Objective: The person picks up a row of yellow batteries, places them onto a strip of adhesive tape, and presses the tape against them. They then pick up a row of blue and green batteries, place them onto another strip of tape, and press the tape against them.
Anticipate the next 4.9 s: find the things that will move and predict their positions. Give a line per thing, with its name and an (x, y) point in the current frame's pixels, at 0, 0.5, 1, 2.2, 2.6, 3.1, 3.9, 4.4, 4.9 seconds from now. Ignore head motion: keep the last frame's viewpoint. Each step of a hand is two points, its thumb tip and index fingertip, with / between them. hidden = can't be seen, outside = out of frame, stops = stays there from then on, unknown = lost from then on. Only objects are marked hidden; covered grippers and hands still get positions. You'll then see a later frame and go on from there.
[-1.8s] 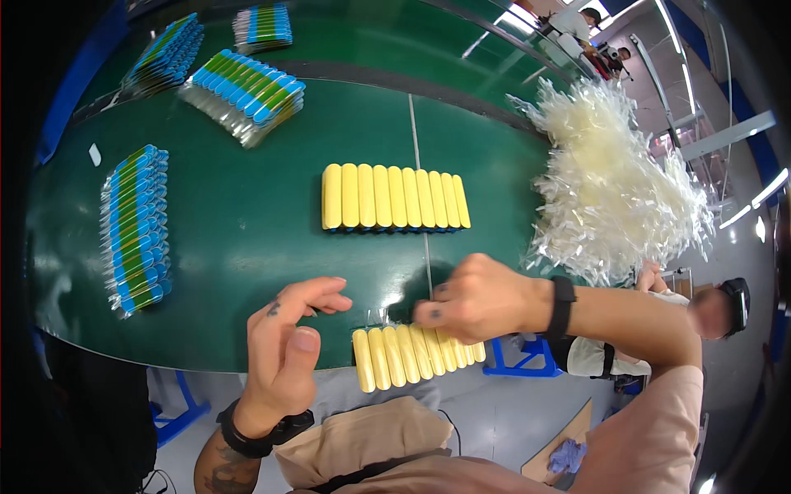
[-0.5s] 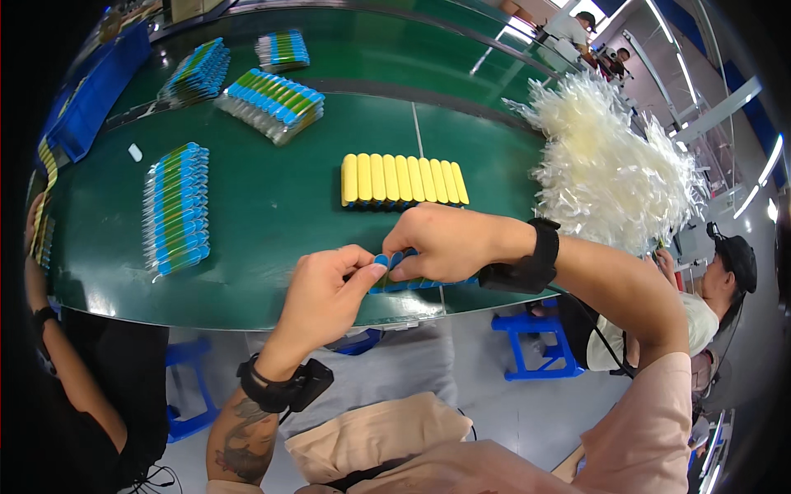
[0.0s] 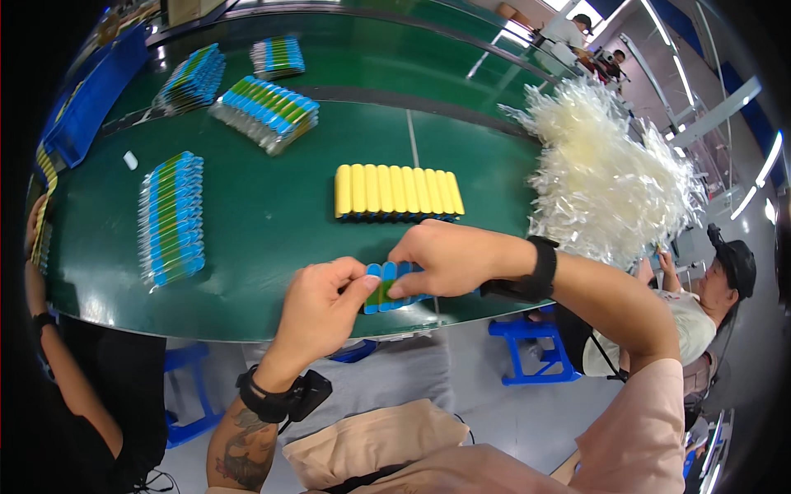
row of yellow and blue-green pieces: (414, 284) (416, 291) (417, 286) (421, 291) (415, 285) (461, 404) (396, 191) stops
clear plastic wrapper: (411, 311) (411, 311) (411, 311) (415, 302) (415, 303) (431, 299) (431, 299) (395, 315) (732, 146)
left hand: (376, 279)/(369, 289) (374, 282)/(366, 291) (372, 284)/(363, 294) (367, 317)/(378, 277) (368, 309)/(378, 283) (372, 415)/(382, 418) (310, 263)/(311, 224) (332, 277)/(336, 261) (331, 295)/(331, 276)
right hand: (396, 295)/(408, 284) (403, 303)/(417, 290) (424, 295)/(444, 282) (435, 310)/(447, 265) (482, 295)/(476, 282) (529, 382)/(533, 379) (451, 255)/(455, 228) (381, 309)/(386, 295) (748, 159)/(742, 161)

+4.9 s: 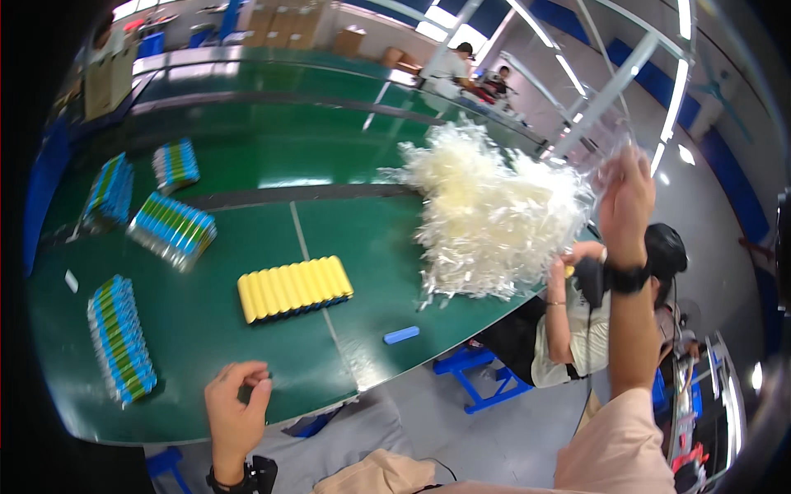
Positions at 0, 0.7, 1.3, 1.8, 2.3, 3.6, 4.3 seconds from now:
row of yellow and blue-green pieces: (119, 338) (119, 338) (119, 338) (117, 339) hidden (370, 419) (354, 389)
clear plastic wrapper: hidden (115, 342) (115, 342) (113, 341) hidden (365, 412) (348, 376)
left hand: (265, 385)/(261, 369) (288, 380)/(279, 365) (154, 399)/(127, 366) (142, 387)/(132, 369) unknown
right hand: (627, 146)/(621, 151) (504, 198)/(508, 191) (211, 410)/(170, 376) (195, 408)/(149, 373) (189, 416)/(145, 368) (424, 396)/(403, 387) (405, 346)/(400, 330)

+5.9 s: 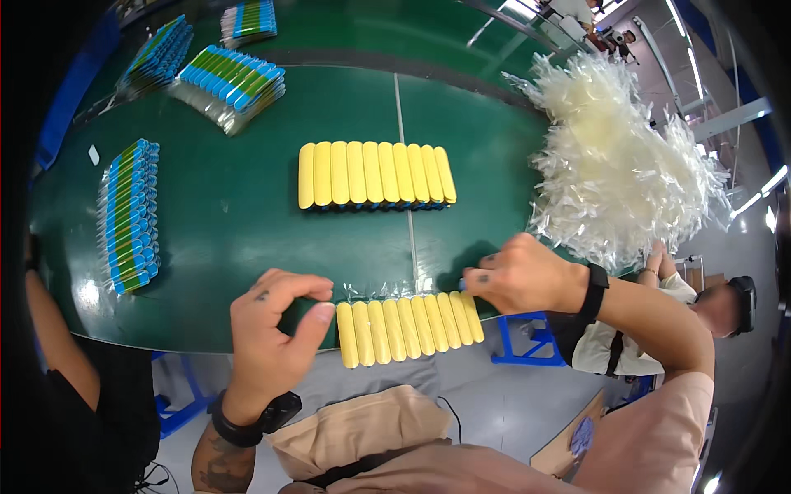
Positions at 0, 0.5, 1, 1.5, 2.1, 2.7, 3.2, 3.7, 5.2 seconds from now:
row of yellow and blue-green pieces: (409, 329) (406, 311) (399, 279) (403, 283) (401, 286) (403, 282) (402, 283) (409, 291) (374, 179)
small blue scraper: (466, 284) hidden hidden hidden hidden hidden hidden hidden (490, 258)
clear plastic wrapper: (405, 309) (401, 294) (397, 307) (393, 319) (393, 319) (393, 319) (393, 319) (406, 308) (399, 302)
left hand: (322, 309)/(321, 287) (370, 320)/(362, 285) (358, 281)/(352, 286) (358, 280)/(350, 287) (356, 287)/(342, 295) (350, 282)/(344, 286) (350, 283)/(342, 294) (346, 280)/(347, 265) (294, 178)/(287, 148)
right hand: (468, 292)/(467, 287) (431, 309)/(432, 263) (373, 296)/(383, 285) (386, 304)/(413, 285) (412, 308)/(426, 282) (421, 302)/(425, 279) (417, 286)/(452, 270) (408, 278)/(432, 259) (439, 167)/(445, 153)

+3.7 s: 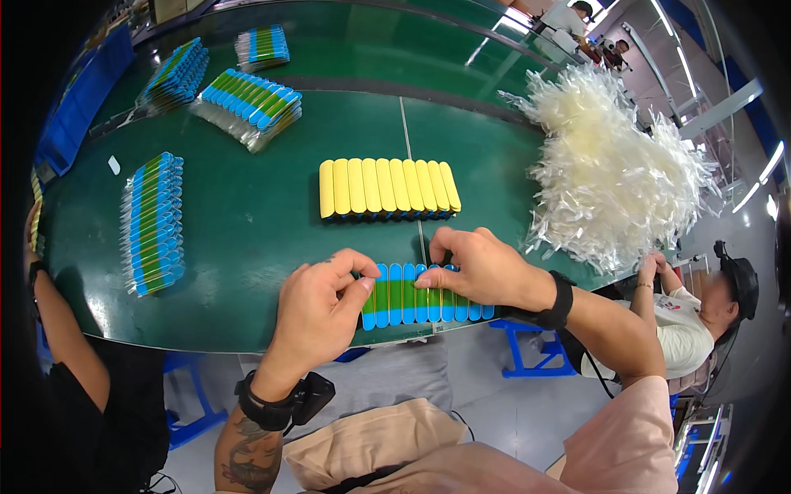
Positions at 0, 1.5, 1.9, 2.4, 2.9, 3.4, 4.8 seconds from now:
row of yellow and blue-green pieces: (423, 295) (387, 192) stops
clear plastic wrapper: (420, 312) (413, 307) (373, 310) (546, 254) (637, 149) hidden hidden
clear plastic wrapper: hidden hidden hidden hidden hidden (131, 242) (139, 227)
left hand: (365, 284)/(365, 271) (315, 189)/(307, 163) (328, 253)/(338, 249) (341, 275)/(346, 263) (332, 291)/(333, 276) (260, 304)/(246, 283) (149, 271)/(152, 259)
right hand: (421, 283)/(443, 266) (446, 179)/(451, 168) (380, 331)/(375, 290) (582, 210)/(579, 217) (650, 152)/(658, 160) (427, 318)/(410, 259) (224, 327)/(172, 272)

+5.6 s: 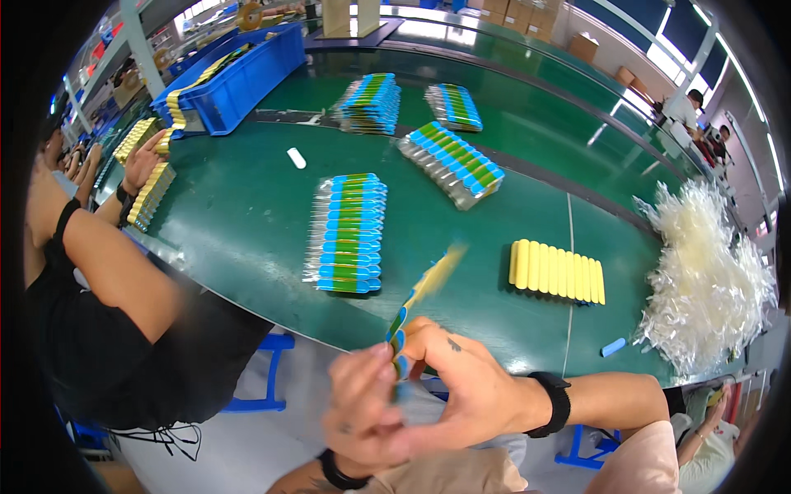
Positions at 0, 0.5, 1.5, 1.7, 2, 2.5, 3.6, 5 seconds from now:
row of yellow and blue-green pieces: (415, 299) (519, 449) (558, 386) (558, 386) (558, 386) (558, 386) (565, 355) (561, 357)
small blue scraper: (613, 347) (613, 347) (605, 353) (590, 367) (594, 369) (601, 371) hidden hidden
clear plastic wrapper: (415, 299) (505, 453) (540, 380) stops
left hand: (392, 402)/(381, 358) (472, 435)/(478, 385) (500, 391)/(514, 375) (503, 357)/(511, 345) (502, 348)/(507, 335) (505, 367)/(508, 341) (537, 346)/(525, 351) (532, 348)/(520, 352)
right hand: (387, 434)/(401, 372) (565, 455)/(565, 448) (608, 361)/(613, 347) (596, 371)/(607, 364) (551, 367)/(549, 359) (601, 375)/(615, 373) (544, 361)/(550, 353) (570, 374)/(585, 355)

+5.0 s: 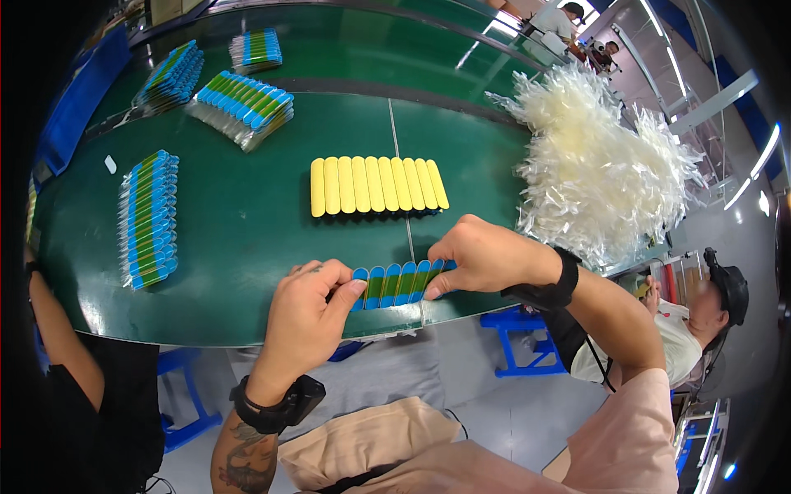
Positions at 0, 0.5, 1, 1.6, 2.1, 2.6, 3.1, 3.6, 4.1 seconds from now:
row of yellow and blue-green pieces: (405, 284) (416, 284) (408, 290) (426, 345) (391, 201) (376, 182) stops
clear plastic wrapper: (398, 317) (398, 317) (409, 303) (415, 300) (415, 300) (415, 300) (378, 308) (433, 261) (716, 135)
left hand: (361, 283)/(351, 292) (364, 284)/(354, 290) (358, 303)/(368, 268) (365, 376)/(377, 369) (319, 196)/(318, 178) (326, 229)/(335, 136) (326, 274)/(329, 249) (330, 290)/(334, 265) (321, 312)/(321, 285)
right hand: (430, 301)/(446, 273) (436, 295)/(463, 279) (441, 318)/(447, 276) (497, 351)/(496, 342) (454, 195)/(445, 168) (420, 227)/(406, 148) (377, 315)/(373, 278) (449, 254)/(447, 253) (701, 134)/(705, 133)

